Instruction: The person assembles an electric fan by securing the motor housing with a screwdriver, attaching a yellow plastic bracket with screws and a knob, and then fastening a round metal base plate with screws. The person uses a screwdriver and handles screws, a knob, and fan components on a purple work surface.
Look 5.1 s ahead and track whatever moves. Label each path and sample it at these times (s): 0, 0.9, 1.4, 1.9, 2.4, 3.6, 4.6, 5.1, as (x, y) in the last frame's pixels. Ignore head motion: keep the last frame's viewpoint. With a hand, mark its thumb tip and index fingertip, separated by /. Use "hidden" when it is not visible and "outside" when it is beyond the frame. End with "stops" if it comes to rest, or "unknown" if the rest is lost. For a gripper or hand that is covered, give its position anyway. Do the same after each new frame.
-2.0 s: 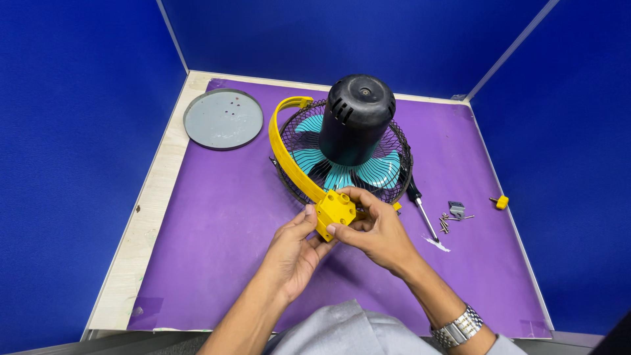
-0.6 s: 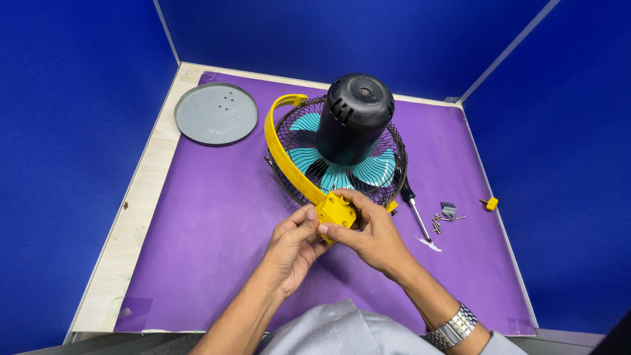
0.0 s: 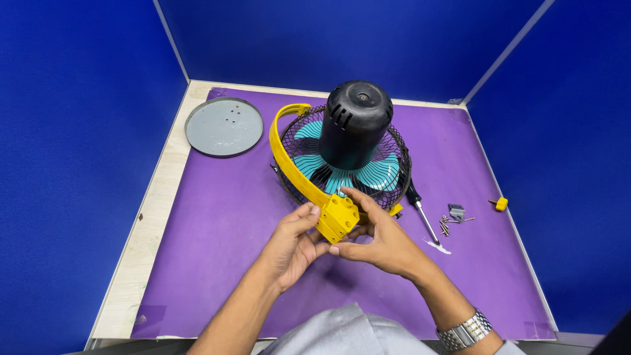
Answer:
black electric fan with teal blades and yellow arm: (345, 150) (360, 149) (358, 152) (365, 150) (353, 150) (348, 149) (346, 145) (349, 151)
yellow bracket half with round socket: (339, 216) (339, 212) (325, 219) (306, 216) (300, 207) (300, 210) (302, 214) (304, 207)
left hand: (317, 207)/(334, 201) (314, 213)/(332, 214) (304, 204)/(327, 207) (288, 201)/(301, 206) (269, 180)/(309, 188) (276, 184)/(308, 190) (268, 182)/(300, 192) (268, 170)/(306, 189)
right hand: (337, 250)/(343, 190) (340, 236)/(348, 196) (318, 247)/(337, 204) (306, 244)/(319, 199) (287, 226)/(312, 188) (286, 227)/(309, 198) (289, 232)/(311, 199) (291, 226)/(314, 195)

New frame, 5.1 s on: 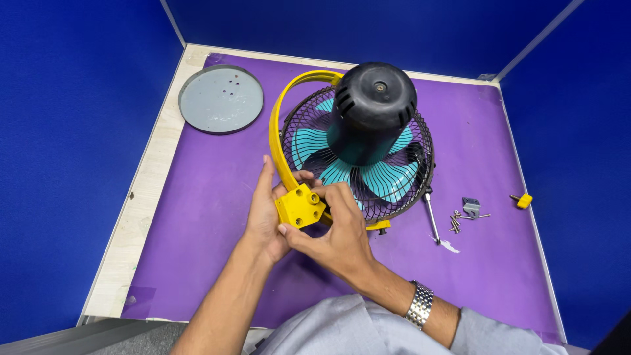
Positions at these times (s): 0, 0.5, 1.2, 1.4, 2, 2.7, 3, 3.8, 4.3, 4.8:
yellow bracket half with round socket: (302, 206) (301, 209) (301, 206) (301, 206) (303, 203) (341, 185) (338, 189) (301, 204) stops
left hand: (263, 160)/(306, 183) (270, 158)/(297, 184) (270, 158)/(298, 183) (270, 157)/(301, 183) (262, 173)/(310, 184) (255, 176)/(306, 187) (256, 174)/(308, 186) (260, 177)/(298, 187) (262, 180)/(301, 184) (274, 187)/(302, 188)
right hand: (285, 229)/(313, 194) (287, 241)/(324, 202) (291, 241)/(325, 198) (291, 240)/(322, 194) (284, 230)/(318, 189) (328, 195)/(342, 183) (324, 203)/(342, 182) (283, 235)/(314, 184) (280, 236)/(314, 187) (281, 241)/(312, 187)

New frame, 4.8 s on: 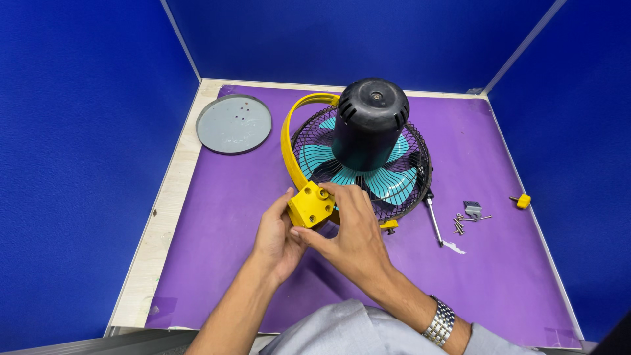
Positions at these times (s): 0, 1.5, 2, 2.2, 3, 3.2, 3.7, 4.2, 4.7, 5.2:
left hand: (289, 189)/(313, 191) (278, 186)/(319, 187) (282, 189)/(318, 184) (281, 182)/(314, 180) (285, 178)/(321, 184) (277, 182)/(321, 188) (315, 199)/(311, 194) (316, 209)/(313, 204) (310, 213)/(307, 217) (312, 214)/(307, 221)
right hand: (298, 234)/(324, 184) (308, 228)/(329, 183) (305, 228)/(329, 184) (303, 228)/(325, 187) (302, 224)/(325, 193) (302, 224)/(326, 192) (361, 206)/(368, 188) (454, 212)/(464, 211) (450, 215)/(454, 213) (357, 242)/(351, 238)

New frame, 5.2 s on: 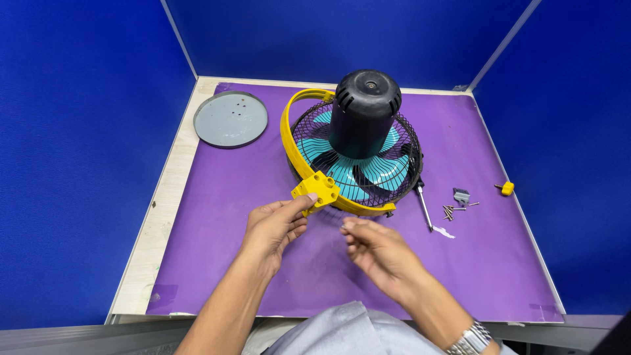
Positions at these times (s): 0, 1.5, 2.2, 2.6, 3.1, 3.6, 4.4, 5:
black electric fan with teal blades and yellow arm: (358, 143) (345, 151) (346, 147) (353, 147) (354, 140) (354, 138) (349, 136) (347, 133)
black-handled screwdriver: (419, 186) (419, 186) (419, 186) (420, 187) (434, 141) (386, 156) (378, 155) (367, 150)
small metal screw: (342, 229) (313, 221) hidden hidden hidden hidden hidden hidden
right hand: (354, 228)/(348, 225) (322, 218)/(317, 213) (415, 209)/(414, 209) (413, 179)/(422, 176) (441, 137)/(445, 121) (375, 160)/(390, 130) (384, 154)/(434, 106) (365, 146)/(386, 113)

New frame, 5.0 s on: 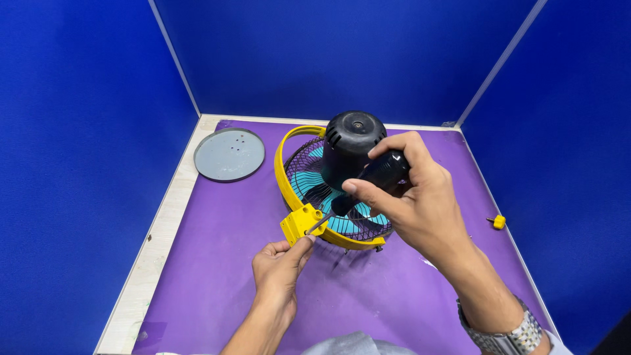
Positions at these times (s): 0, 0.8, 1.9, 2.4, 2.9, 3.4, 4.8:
black-handled screwdriver: (360, 190) (354, 190) (350, 185) (348, 181) (342, 179) (353, 185) (346, 180)
right hand: (357, 186)/(376, 156) (360, 183)/(378, 151) (352, 166)/(363, 138) (357, 164)/(371, 130) (356, 170)/(360, 121) (359, 166)/(376, 138) (353, 167)/(360, 123)

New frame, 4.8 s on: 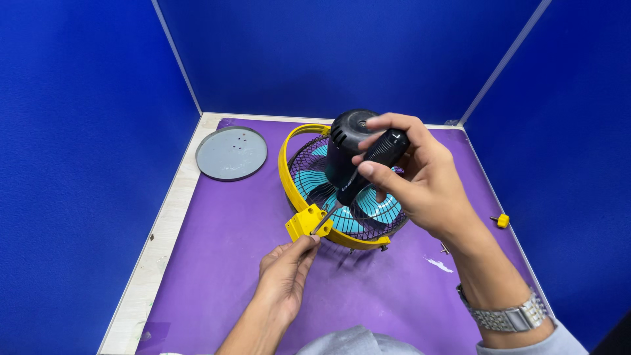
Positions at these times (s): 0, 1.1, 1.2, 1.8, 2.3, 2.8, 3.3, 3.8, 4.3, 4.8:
right hand: (363, 169)/(370, 125) (370, 156)/(383, 116) (372, 161)/(378, 115) (361, 157)/(378, 122) (367, 148)/(375, 116) (375, 152)/(380, 113) (381, 154)/(382, 115) (373, 154)/(371, 123) (368, 155)/(373, 119) (364, 146)/(371, 120)

